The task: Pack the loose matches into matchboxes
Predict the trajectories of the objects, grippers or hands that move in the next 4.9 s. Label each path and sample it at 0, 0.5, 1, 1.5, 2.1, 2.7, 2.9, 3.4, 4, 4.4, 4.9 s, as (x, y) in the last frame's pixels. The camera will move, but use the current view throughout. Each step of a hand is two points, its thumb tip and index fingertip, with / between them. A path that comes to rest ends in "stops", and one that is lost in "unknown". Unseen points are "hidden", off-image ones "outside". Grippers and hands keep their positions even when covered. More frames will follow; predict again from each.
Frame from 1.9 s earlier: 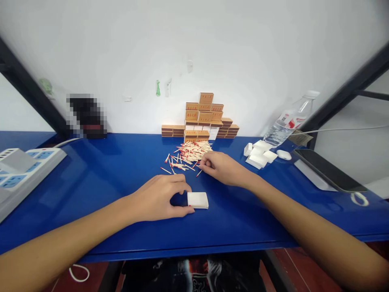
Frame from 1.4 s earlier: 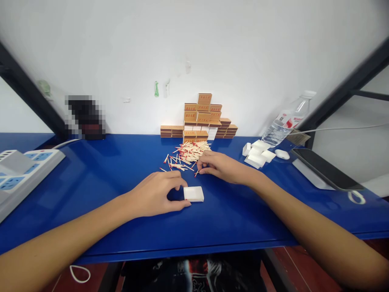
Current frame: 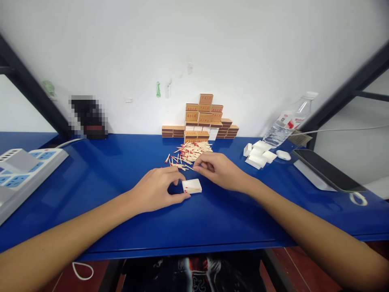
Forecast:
white matchbox tray: (192, 187) (192, 188) (191, 185) (192, 186) (192, 185) (191, 183) (191, 184) (192, 186) (190, 184) (196, 201) (195, 198)
red-tipped match: hidden hidden hidden hidden hidden (203, 166) (191, 181) hidden hidden hidden hidden
left hand: (188, 195)/(184, 185) (188, 196)/(184, 186) (188, 194)/(184, 184) (188, 194)/(185, 183) (187, 193)/(184, 182) (187, 191)/(184, 181) (187, 192)/(184, 182) (189, 194)/(184, 185) (187, 192)/(182, 183) (190, 210)/(187, 198) (190, 206)/(187, 195)
right hand: (195, 170)/(197, 173) (199, 168)/(201, 170) (199, 170)/(203, 174) (212, 168)/(214, 171) (202, 171)/(203, 174) (207, 166)/(210, 169) (198, 178)/(201, 180) (197, 168)/(198, 170) (196, 166)/(200, 170) (188, 174)/(189, 173) (195, 171)/(197, 173)

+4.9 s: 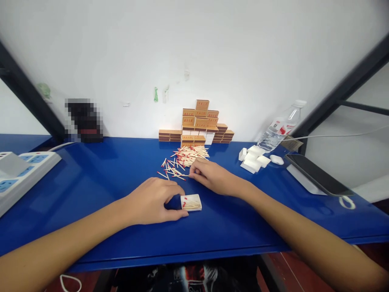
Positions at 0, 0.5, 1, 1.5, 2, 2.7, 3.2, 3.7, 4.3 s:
white matchbox tray: (191, 203) (192, 202) (192, 199) (187, 190) (194, 205) (186, 183) (191, 197) (189, 192) (185, 184)
red-tipped match: hidden (181, 177) (186, 178) (187, 187) hidden hidden hidden hidden hidden
red-tipped match: hidden hidden hidden hidden hidden hidden hidden (184, 174) (184, 183)
left hand: (187, 211)/(184, 200) (188, 211)/(184, 201) (187, 208)/(184, 199) (183, 198)/(180, 188) (188, 214)/(186, 202) (182, 191)/(178, 183) (186, 205)/(184, 195) (184, 200)/(182, 190) (181, 191)/(177, 183)
right hand: (192, 175)/(194, 178) (190, 177)/(192, 180) (191, 176)/(194, 179) (193, 187)/(194, 189) (192, 183)/(195, 183) (188, 169)/(189, 170) (185, 171)/(187, 173) (190, 173)/(192, 175) (191, 178)/(193, 180)

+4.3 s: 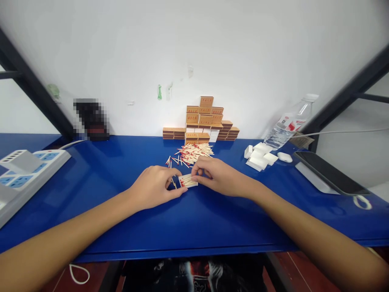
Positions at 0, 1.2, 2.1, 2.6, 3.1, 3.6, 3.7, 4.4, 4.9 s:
white matchbox tray: (188, 181) (184, 173) (173, 158) (178, 165) (183, 177) (184, 179) (184, 180) (184, 174) (181, 168)
red-tipped match: hidden hidden (185, 176) (193, 178) (199, 176) (200, 175) (197, 170) (184, 172) hidden
left hand: (185, 188)/(181, 180) (181, 179)/(177, 171) (170, 165)/(165, 159) (176, 172)/(171, 163) (179, 184)/(176, 176) (181, 186)/(177, 178) (182, 187)/(178, 180) (182, 182)/(179, 172) (176, 175)/(175, 166)
right hand: (195, 175)/(197, 177) (189, 170)/(189, 172) (190, 179)/(189, 182) (197, 176)/(201, 178) (202, 173)/(207, 176) (202, 173)/(206, 177) (200, 170)/(204, 175) (192, 173)/(193, 175) (190, 165)/(190, 168)

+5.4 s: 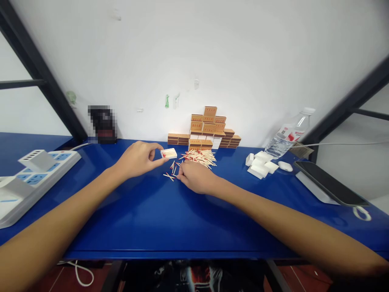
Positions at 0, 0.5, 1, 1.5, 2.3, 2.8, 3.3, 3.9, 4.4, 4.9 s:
white matchbox tray: (169, 153) (179, 164) (169, 152) (186, 172) (190, 183) stops
red-tipped match: (175, 175) (179, 163) hidden hidden hidden hidden hidden hidden hidden hidden
red-tipped match: (169, 176) (168, 176) (166, 175) (208, 185) (191, 174) (189, 181) hidden hidden hidden hidden
red-tipped match: (170, 178) (170, 178) (189, 182) (210, 188) (213, 188) (213, 190) (214, 191) hidden hidden hidden
red-tipped match: hidden hidden hidden (198, 171) (198, 171) (198, 171) (198, 171) (198, 172) (192, 182) hidden
left hand: (167, 159)/(162, 154) (175, 169)/(174, 162) (167, 156)/(163, 151) (183, 179)/(180, 170) (187, 190)/(183, 182) stops
right hand: (180, 176)/(182, 178) (182, 158)/(183, 160) (167, 178)/(172, 175) (209, 183)/(212, 185) (191, 172)/(193, 173) (196, 178)/(196, 179) (217, 191)/(218, 191) (200, 173)/(201, 175) (197, 180)/(199, 182) (197, 182)/(200, 184)

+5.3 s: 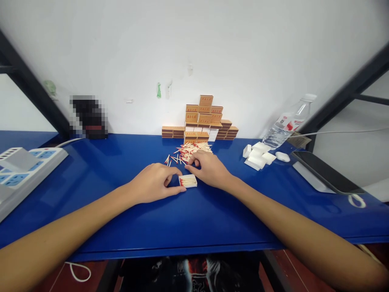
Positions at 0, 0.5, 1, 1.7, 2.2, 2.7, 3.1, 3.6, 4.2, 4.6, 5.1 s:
white matchbox tray: (188, 181) (185, 177) (186, 179) (190, 186) (187, 180) (184, 177) (184, 176) (185, 178) (187, 183) (186, 180) (182, 173)
red-tipped match: hidden hidden hidden hidden (192, 161) (182, 170) (183, 174) (185, 176) hidden hidden hidden
red-tipped match: hidden hidden hidden hidden hidden hidden hidden hidden hidden (187, 162) (198, 160)
left hand: (185, 188)/(181, 179) (183, 185)/(179, 176) (183, 187)/(180, 178) (185, 194)/(184, 185) (182, 188)/(179, 179) (182, 185)/(178, 176) (182, 185)/(179, 175) (182, 186)/(179, 177) (183, 190)/(181, 181) (183, 188)/(180, 179) (179, 180)/(175, 173)
right hand: (188, 165)/(192, 166) (193, 169)/(196, 173) (196, 168)/(198, 171) (193, 162)/(194, 164) (194, 161)/(196, 163) (190, 172)/(191, 175) (192, 173)/(193, 176) (192, 173)/(191, 175) (196, 163)/(192, 161) (192, 161)/(194, 163) (203, 160)/(204, 163)

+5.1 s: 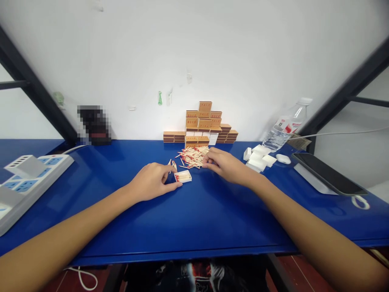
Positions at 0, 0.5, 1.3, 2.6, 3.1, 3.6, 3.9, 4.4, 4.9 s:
white matchbox tray: (183, 177) (187, 183) stops
red-tipped match: (199, 164) (188, 179) (188, 182) hidden hidden hidden hidden hidden hidden
red-tipped match: hidden hidden hidden hidden hidden (193, 171) (188, 179) (188, 182) hidden
left hand: (180, 184)/(176, 177) (184, 190)/(182, 181) stops
right hand: (203, 164)/(205, 167) (193, 178)/(194, 180) (195, 179)/(197, 181) (188, 181)/(188, 183) (196, 178)/(199, 181) (200, 170)/(202, 173) (195, 177)/(195, 180) (192, 177)/(192, 180) (192, 167)/(194, 170)

